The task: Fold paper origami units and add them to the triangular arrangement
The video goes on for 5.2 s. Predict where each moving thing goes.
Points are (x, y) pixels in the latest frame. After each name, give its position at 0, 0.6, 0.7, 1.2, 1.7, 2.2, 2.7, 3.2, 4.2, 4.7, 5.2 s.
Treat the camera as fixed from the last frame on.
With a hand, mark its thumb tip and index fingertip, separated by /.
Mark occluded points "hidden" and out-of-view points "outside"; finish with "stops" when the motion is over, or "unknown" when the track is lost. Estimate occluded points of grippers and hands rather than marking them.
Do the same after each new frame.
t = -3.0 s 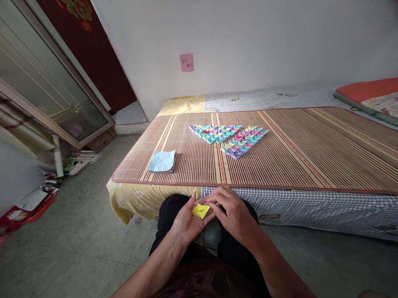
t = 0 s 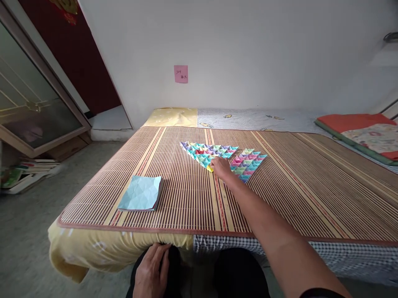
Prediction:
light blue origami paper sheet: (141, 193) (141, 193) (141, 193) (141, 193) (141, 193) (141, 193) (141, 189) (131, 184) (190, 169) (191, 165) (202, 154)
left hand: (167, 252)/(172, 247) (167, 250)/(173, 246) (167, 251)/(172, 246) (170, 251)/(175, 251) (175, 257)/(182, 259) (153, 227)/(156, 222) (150, 195)/(146, 190) (126, 182)/(126, 180) (179, 163)/(177, 159) (179, 160)/(178, 160) (193, 165)/(199, 171)

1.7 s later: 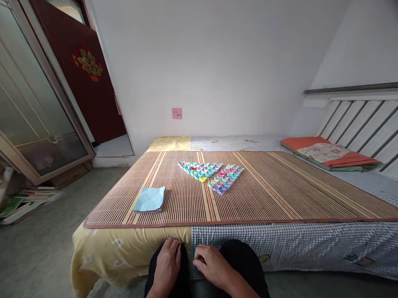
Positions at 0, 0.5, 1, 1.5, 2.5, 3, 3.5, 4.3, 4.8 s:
light blue origami paper sheet: (150, 199) (150, 199) (150, 197) (146, 190) (187, 174) (188, 173) (195, 165) (191, 173) (194, 176)
left hand: (179, 244)/(184, 247) (161, 221)/(164, 219) (157, 202)/(153, 199) (144, 187)/(142, 187) (180, 170)/(178, 169) (180, 170)/(179, 172) (189, 172)/(194, 178) (190, 173)/(190, 174) (192, 173)/(193, 176)
right hand: (196, 262)/(196, 266) (190, 256)/(191, 260) (191, 251)/(192, 256) (188, 249)/(192, 254) (197, 168)/(197, 175) (196, 174)/(199, 180) (201, 169)/(202, 173) (195, 174)/(199, 179) (196, 172)/(199, 177)

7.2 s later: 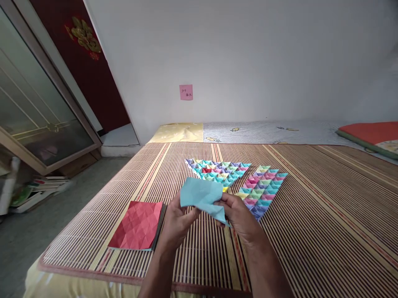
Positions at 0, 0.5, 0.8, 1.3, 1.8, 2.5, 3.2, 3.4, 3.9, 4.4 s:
light blue origami paper sheet: (203, 196) (206, 207) (206, 209) (211, 213) (210, 215) (198, 196) (192, 195) (191, 195) (191, 187) (195, 191)
left hand: (206, 208)/(198, 203) (197, 201)/(199, 201) (197, 205)/(197, 201) (183, 194)/(187, 190) (208, 208)/(201, 213) (186, 190)/(183, 201) (193, 193)/(187, 198) (192, 193)/(186, 199) (194, 194)/(194, 192) (203, 197)/(197, 200)
right hand: (211, 203)/(206, 202) (218, 197)/(214, 198) (228, 188)/(220, 188) (219, 197)/(218, 201) (209, 198)/(210, 197) (213, 198)/(212, 200) (213, 206)/(202, 186) (215, 206)/(202, 182) (207, 200)/(202, 203) (213, 195)/(216, 203)

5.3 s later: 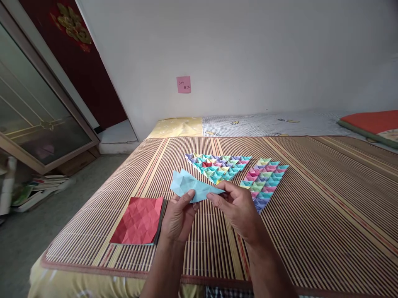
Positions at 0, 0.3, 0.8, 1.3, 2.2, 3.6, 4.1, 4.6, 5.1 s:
light blue origami paper sheet: (194, 187) (192, 188) (198, 188) (201, 187) (203, 194) (204, 196) (206, 198) stops
left hand: (196, 189)/(189, 185) (198, 190)/(190, 183) (204, 193)/(200, 196) (195, 187)/(193, 189) (208, 194)/(198, 192) (208, 191)/(208, 193) (211, 195)/(215, 197) stops
right hand: (208, 195)/(212, 200) (211, 190)/(215, 199) (215, 189)/(214, 196) (220, 193)/(219, 196) (225, 182)/(218, 184) (213, 193)/(207, 190) (210, 198)/(209, 195) (212, 199)/(212, 196) (211, 202)/(211, 199)

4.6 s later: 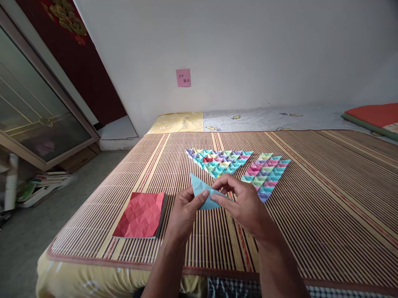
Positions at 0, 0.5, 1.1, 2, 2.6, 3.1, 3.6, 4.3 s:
light blue origami paper sheet: (206, 194) (206, 194) (204, 193) (207, 194) (212, 187) (213, 185) (209, 199) (199, 191)
left hand: (211, 190)/(215, 191) (210, 189)/(216, 194) (207, 187)/(210, 198) (215, 192)/(214, 195) (226, 203)/(218, 201) (215, 193)/(215, 204) (223, 203)/(217, 202) (206, 188)/(203, 190)
right hand: (213, 193)/(213, 191) (212, 197)/(212, 193) (212, 196)/(215, 199) (216, 194)/(218, 196) (219, 181)/(222, 192) (223, 179)/(224, 189) (214, 191)/(217, 199) (212, 186)/(218, 196)

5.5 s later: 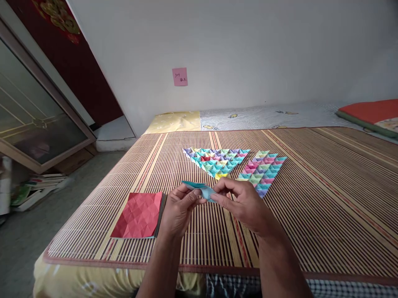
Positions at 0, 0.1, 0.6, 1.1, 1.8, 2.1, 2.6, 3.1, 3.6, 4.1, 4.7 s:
light blue origami paper sheet: (201, 190) (201, 187) (212, 195) (211, 190) (205, 196) (201, 195) (204, 197) (205, 192) (208, 202) (215, 201) (209, 197)
left hand: (204, 189)/(201, 186) (203, 189)/(202, 186) (210, 195)/(212, 195) (207, 190)/(210, 188) (206, 191)/(205, 180) (203, 192)/(202, 182) (204, 195)/(208, 183) (201, 187)/(191, 186) (213, 196)/(206, 204) (219, 210)/(217, 221) (208, 194)/(195, 182)
right hand: (210, 194)/(214, 201) (211, 194)/(214, 200) (216, 188)/(215, 193) (214, 188)/(213, 194) (215, 183)/(211, 189) (217, 186)/(205, 187) (212, 183)/(214, 191) (215, 180)/(216, 189) (205, 190)/(204, 193) (215, 179)/(218, 192) (221, 173)/(216, 189)

